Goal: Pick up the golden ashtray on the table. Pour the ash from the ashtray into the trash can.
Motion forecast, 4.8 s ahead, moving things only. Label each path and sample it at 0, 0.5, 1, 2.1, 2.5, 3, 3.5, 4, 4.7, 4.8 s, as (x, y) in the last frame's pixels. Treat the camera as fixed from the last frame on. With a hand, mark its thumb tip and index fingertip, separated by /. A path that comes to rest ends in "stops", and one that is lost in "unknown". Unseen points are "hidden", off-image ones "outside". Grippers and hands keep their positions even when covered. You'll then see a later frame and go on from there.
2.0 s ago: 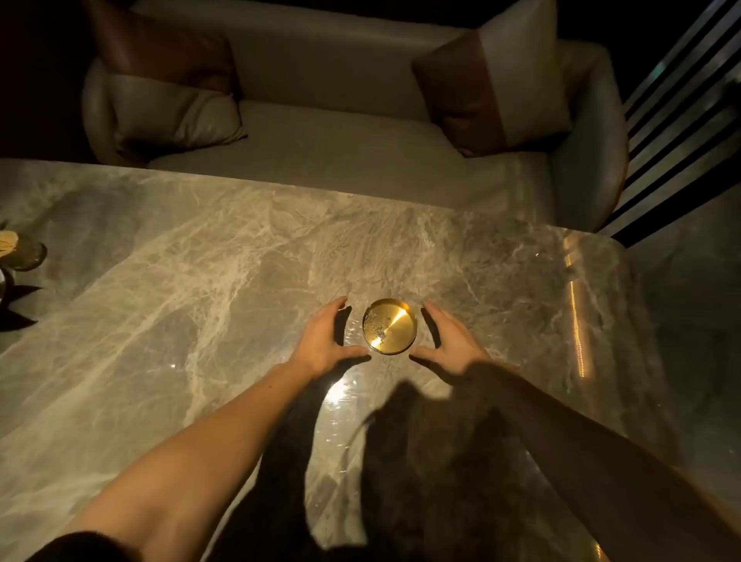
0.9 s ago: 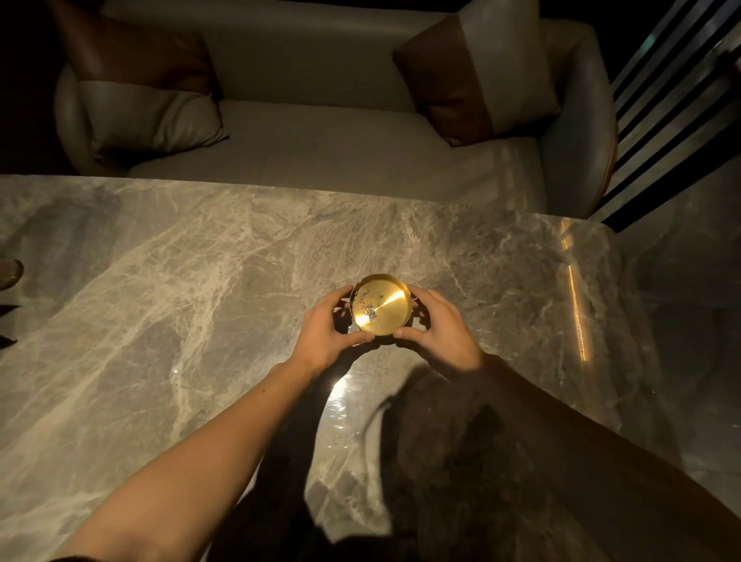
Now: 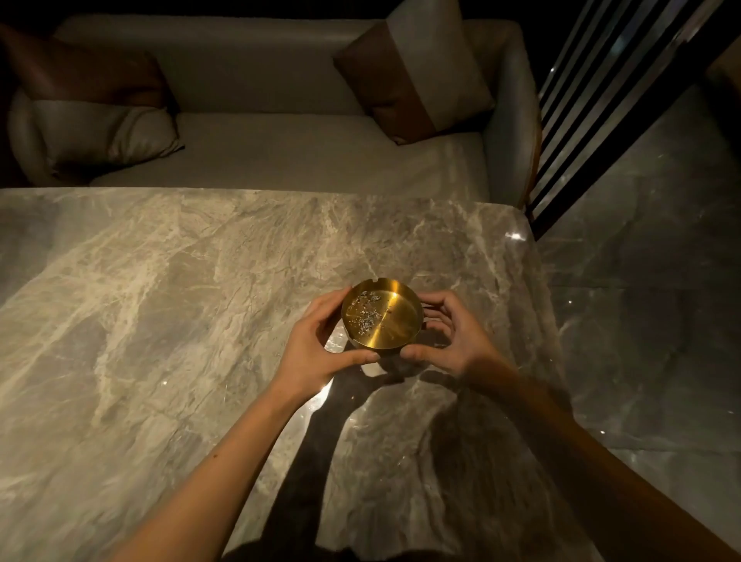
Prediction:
golden ashtray: (381, 314) (426, 314) (578, 333) (570, 385) (545, 393) (523, 400) (515, 394) stops
left hand: (379, 361)/(357, 292) (411, 352)/(407, 293) (569, 370)/(545, 313) (577, 400)/(561, 380) (548, 405)/(543, 390) (523, 403)/(513, 398) (513, 391)/(501, 397) (511, 387)/(499, 388) (524, 417)/(505, 380) (524, 415)/(507, 379)
right hand: (401, 356)/(411, 299) (441, 354)/(461, 303) (601, 366)/(601, 321) (587, 399)/(578, 382) (556, 402)/(548, 391) (535, 403)/(533, 400) (527, 397)/(523, 394) (530, 398)/(528, 390) (533, 391)/(524, 392) (532, 391)/(523, 392)

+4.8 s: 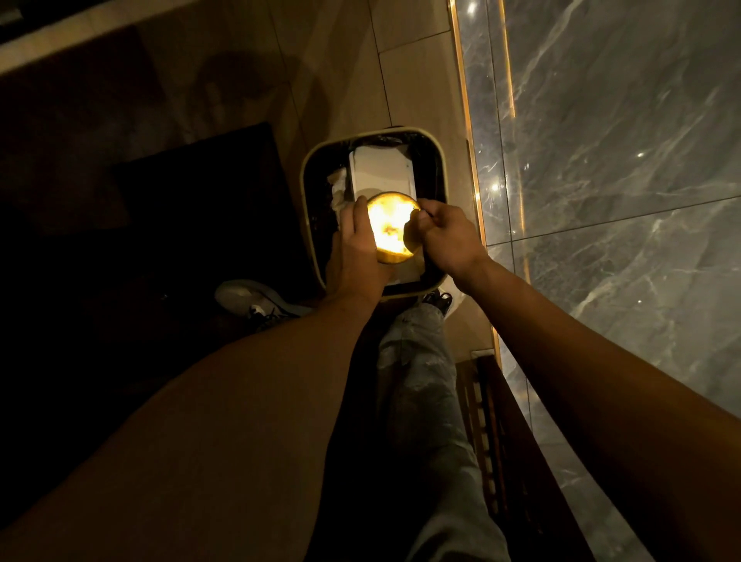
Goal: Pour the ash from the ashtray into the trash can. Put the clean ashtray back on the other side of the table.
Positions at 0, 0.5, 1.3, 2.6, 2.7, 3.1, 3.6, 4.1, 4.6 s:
golden ashtray: (393, 226) (399, 230) (385, 226) (390, 225) (391, 228) (392, 229) (395, 236) (412, 241) (501, 168)
left hand: (403, 267)/(364, 197) (410, 267)/(375, 193) (409, 260)/(378, 204) (416, 261)/(383, 204) (415, 262)/(383, 203) (422, 263)/(385, 203) (426, 266)/(382, 228) (397, 214)/(400, 233) (533, 250)/(435, 107)
right hand: (417, 211)/(408, 213) (412, 219)/(412, 206) (399, 229)/(392, 185) (403, 231)/(399, 188) (401, 239)/(394, 196) (411, 230)/(410, 188) (437, 234)/(427, 208) (457, 222)/(443, 207) (630, 158)/(609, 113)

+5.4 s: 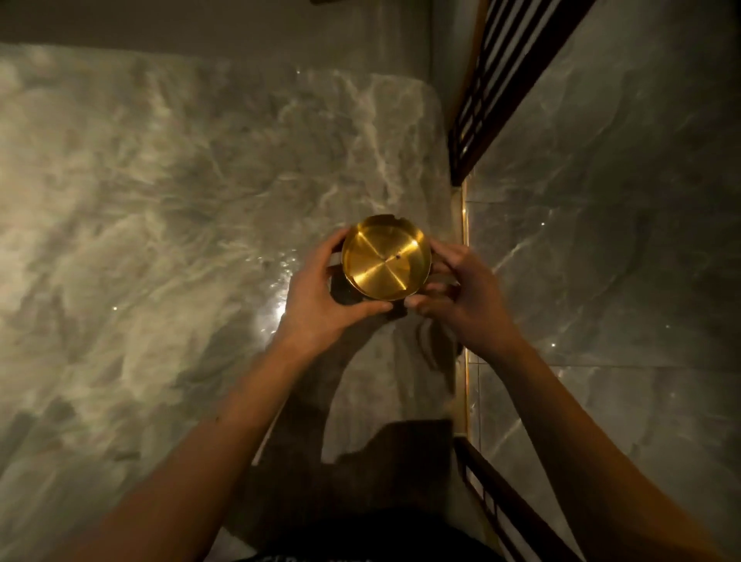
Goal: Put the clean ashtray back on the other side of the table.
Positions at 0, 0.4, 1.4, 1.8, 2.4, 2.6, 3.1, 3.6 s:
golden ashtray: (386, 257) (179, 277) outside outside outside outside outside outside
left hand: (392, 309)/(352, 232) (182, 334)/(142, 248) outside outside outside outside outside outside
right hand: (408, 305)/(424, 241) (210, 328)/(225, 258) outside outside outside outside outside outside

